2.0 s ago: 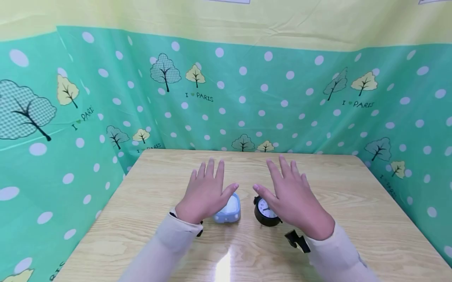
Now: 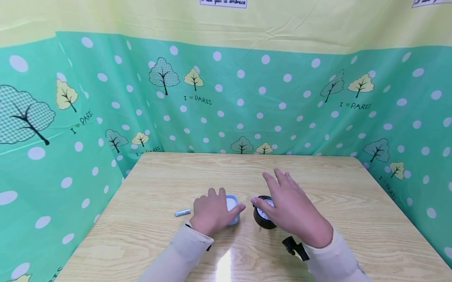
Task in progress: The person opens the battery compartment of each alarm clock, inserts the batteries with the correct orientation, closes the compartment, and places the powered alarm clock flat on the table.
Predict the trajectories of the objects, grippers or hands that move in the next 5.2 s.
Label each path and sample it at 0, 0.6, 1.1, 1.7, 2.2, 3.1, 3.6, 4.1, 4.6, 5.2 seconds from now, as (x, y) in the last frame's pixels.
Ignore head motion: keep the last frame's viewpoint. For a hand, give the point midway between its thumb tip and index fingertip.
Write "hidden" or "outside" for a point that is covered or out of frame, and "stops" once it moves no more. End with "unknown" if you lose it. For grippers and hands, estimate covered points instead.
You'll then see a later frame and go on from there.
light blue square alarm clock: (231, 210) (232, 208) (231, 208) (231, 203) (230, 204) (232, 204) (233, 203) stops
right hand: (258, 187) (257, 193) (256, 196) (250, 203) (247, 206) (243, 211) (241, 214) (240, 213) (241, 211) (243, 210)

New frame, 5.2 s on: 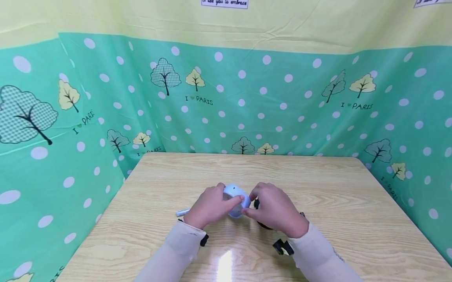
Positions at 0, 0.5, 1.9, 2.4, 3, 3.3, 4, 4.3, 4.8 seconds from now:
light blue square alarm clock: (235, 201) (235, 202) (233, 206) (233, 207) (233, 209) (233, 210) (233, 213) stops
left hand: (231, 194) (231, 199) (229, 205) (231, 210) (229, 210) (229, 212) (228, 216) stops

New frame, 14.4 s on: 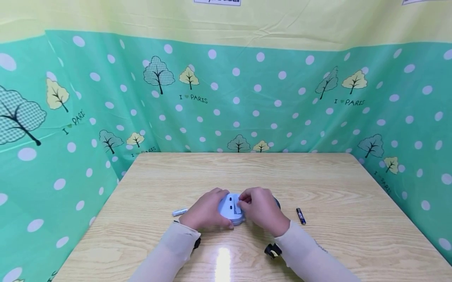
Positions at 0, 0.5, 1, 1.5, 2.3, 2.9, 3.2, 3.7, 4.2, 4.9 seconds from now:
light blue battery cover: (238, 207) (240, 208) (241, 210) (242, 214) (245, 219) (245, 227) (246, 231) (246, 237) stops
right hand: (235, 204) (237, 206) (238, 209) (239, 212) (244, 220) (244, 227) (245, 231) (244, 236) stops

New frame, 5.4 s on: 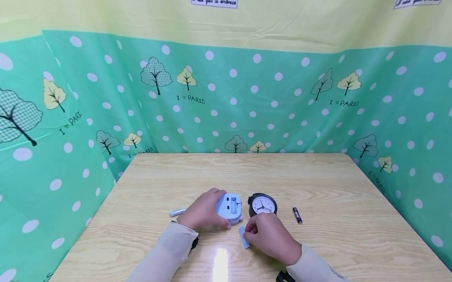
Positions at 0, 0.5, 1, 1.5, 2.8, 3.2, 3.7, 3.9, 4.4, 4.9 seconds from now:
left hand: (226, 210) (226, 210) (226, 210) (226, 210) (226, 210) (221, 209) (208, 211) (199, 211) (182, 211) (178, 216)
right hand: (242, 238) (242, 235) (239, 217) (236, 211) stops

